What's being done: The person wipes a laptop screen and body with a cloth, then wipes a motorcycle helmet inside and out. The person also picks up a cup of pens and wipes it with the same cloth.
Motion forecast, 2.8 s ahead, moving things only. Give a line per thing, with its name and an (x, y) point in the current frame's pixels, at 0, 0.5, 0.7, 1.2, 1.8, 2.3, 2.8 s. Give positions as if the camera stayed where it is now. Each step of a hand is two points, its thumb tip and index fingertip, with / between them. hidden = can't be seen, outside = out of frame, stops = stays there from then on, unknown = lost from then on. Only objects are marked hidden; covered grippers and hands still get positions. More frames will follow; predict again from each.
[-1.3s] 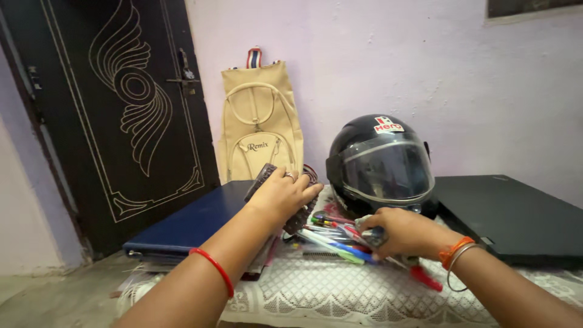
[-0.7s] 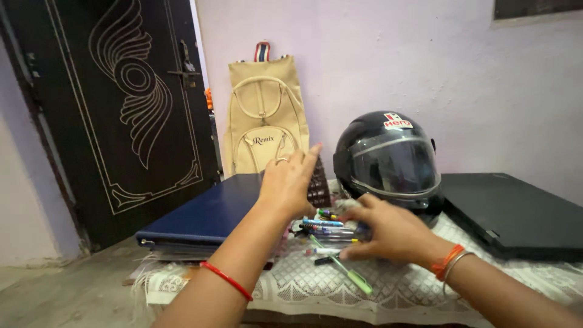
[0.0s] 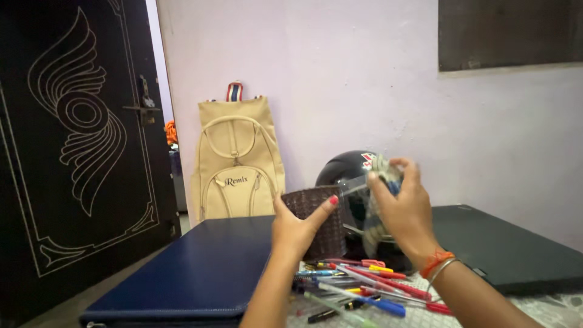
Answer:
brown woven pen cup: (315, 223) (330, 208) (330, 208) (338, 205) (335, 203) (325, 202) (303, 208)
grey checked cloth: (381, 196) (353, 180) (345, 185) (365, 194) (364, 195) (351, 190) (324, 193)
left hand: (335, 203)/(283, 191) (341, 183)/(308, 181) (334, 182)/(315, 184) (314, 182)/(326, 189) (331, 180)/(322, 181) (312, 177)/(326, 181) (278, 189)/(316, 183)
right hand: (372, 178)/(387, 167) (357, 168)/(355, 159) (344, 178)/(348, 163) (359, 173)/(352, 171) (361, 173)/(364, 166) (351, 178)/(350, 167) (329, 204)/(325, 179)

